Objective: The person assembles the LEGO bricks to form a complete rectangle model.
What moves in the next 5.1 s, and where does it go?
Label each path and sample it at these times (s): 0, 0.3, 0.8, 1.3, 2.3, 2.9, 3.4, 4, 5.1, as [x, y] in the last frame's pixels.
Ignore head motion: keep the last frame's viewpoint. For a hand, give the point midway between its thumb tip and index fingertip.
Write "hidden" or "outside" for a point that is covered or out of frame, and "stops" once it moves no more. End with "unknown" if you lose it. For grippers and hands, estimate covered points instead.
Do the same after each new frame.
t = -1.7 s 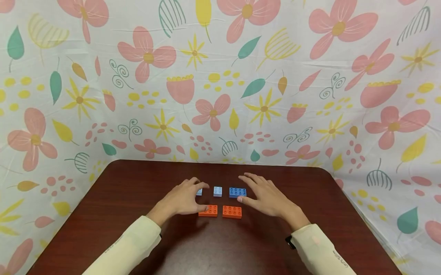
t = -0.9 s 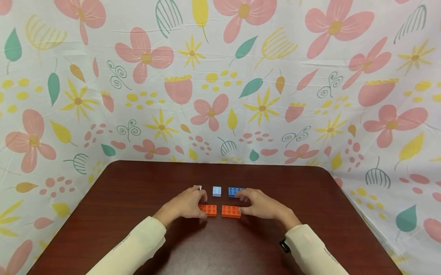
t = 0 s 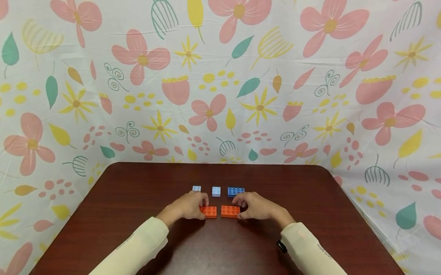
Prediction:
orange 2x4 brick: [207, 212] [208, 212] [206, 212] [206, 218] [208, 226] stops
orange 2x4 brick: [230, 212] [230, 212] [230, 212] [229, 216] [227, 227] stops
left hand: [213, 213] [212, 213] [210, 213] [211, 219] [212, 228] stops
right hand: [242, 210] [242, 211] [241, 212] [239, 217] [238, 227] [238, 228] [237, 228] [237, 229] [247, 191]

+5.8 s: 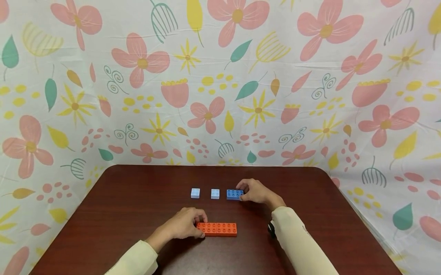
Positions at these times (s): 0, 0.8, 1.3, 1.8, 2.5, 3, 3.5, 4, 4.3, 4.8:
blue 2x4 brick: [235, 195] [234, 197] [228, 206] [222, 221] [217, 225] stops
right hand: [245, 194] [244, 198] [237, 207] [232, 221] [227, 226] stops

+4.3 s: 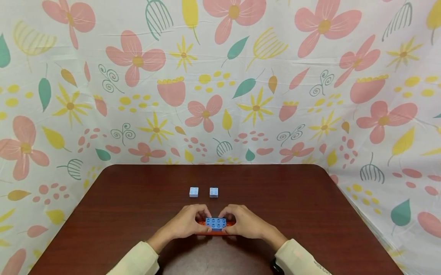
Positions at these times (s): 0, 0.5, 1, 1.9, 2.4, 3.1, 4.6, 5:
right hand: [227, 225] [227, 225] [227, 225] [227, 226] [227, 226] [228, 217] [223, 188] [223, 190]

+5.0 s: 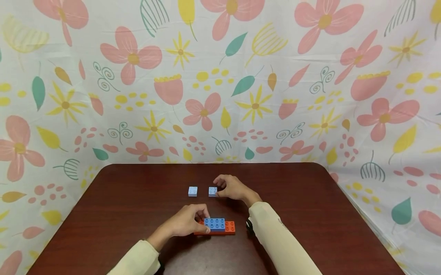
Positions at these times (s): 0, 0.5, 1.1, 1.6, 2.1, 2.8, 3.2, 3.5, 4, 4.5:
light blue 2x2 brick: [213, 191] [213, 191] [213, 192] [216, 192] [221, 190] [229, 203] [231, 211] [232, 219] [231, 224] [230, 224]
right hand: [222, 189] [220, 191] [220, 193] [223, 192] [228, 192] [235, 203] [238, 211] [239, 220] [238, 225] [237, 224]

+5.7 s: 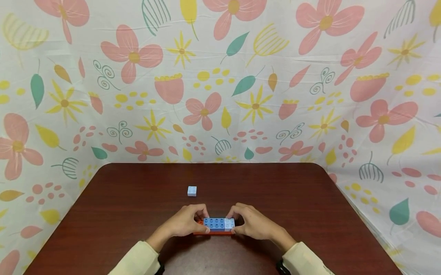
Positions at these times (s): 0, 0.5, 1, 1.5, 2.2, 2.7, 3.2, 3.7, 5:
light blue 2x2 brick: [192, 191] [192, 191] [192, 191] [192, 191] [193, 191] [192, 191] [192, 192] [190, 193] [195, 219]
left hand: [216, 226] [217, 225] [210, 207] [203, 191] [200, 192] [200, 192] [200, 193] [199, 194] [204, 219]

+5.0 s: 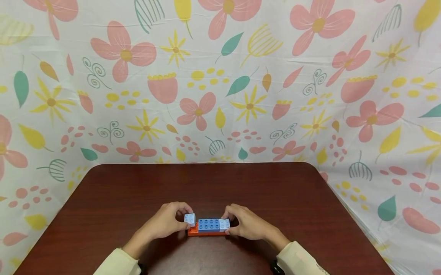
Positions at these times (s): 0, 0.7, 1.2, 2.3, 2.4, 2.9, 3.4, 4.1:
orange 2x4 brick: [197, 233] [197, 233] [197, 233] [200, 234] [200, 234] [202, 225] [201, 217] [202, 211]
orange 2x4 brick: [218, 234] [218, 234] [218, 234] [219, 234] [219, 234] [221, 223] [220, 217] [221, 211]
blue 2x4 brick: [209, 225] [209, 225] [209, 225] [209, 225] [210, 226] [211, 215] [211, 208] [211, 202]
light blue 2x2 brick: [225, 225] [225, 225] [225, 225] [225, 225] [225, 225] [227, 215] [225, 208] [225, 202]
light blue 2x2 brick: [189, 220] [192, 225] [193, 225] [194, 226] [194, 226] [196, 216] [197, 209] [199, 203]
left hand: [199, 220] [203, 227] [203, 227] [204, 228] [204, 228] [206, 216] [206, 209] [206, 203]
right hand: [230, 227] [231, 227] [231, 227] [231, 228] [231, 228] [233, 216] [232, 210] [232, 202]

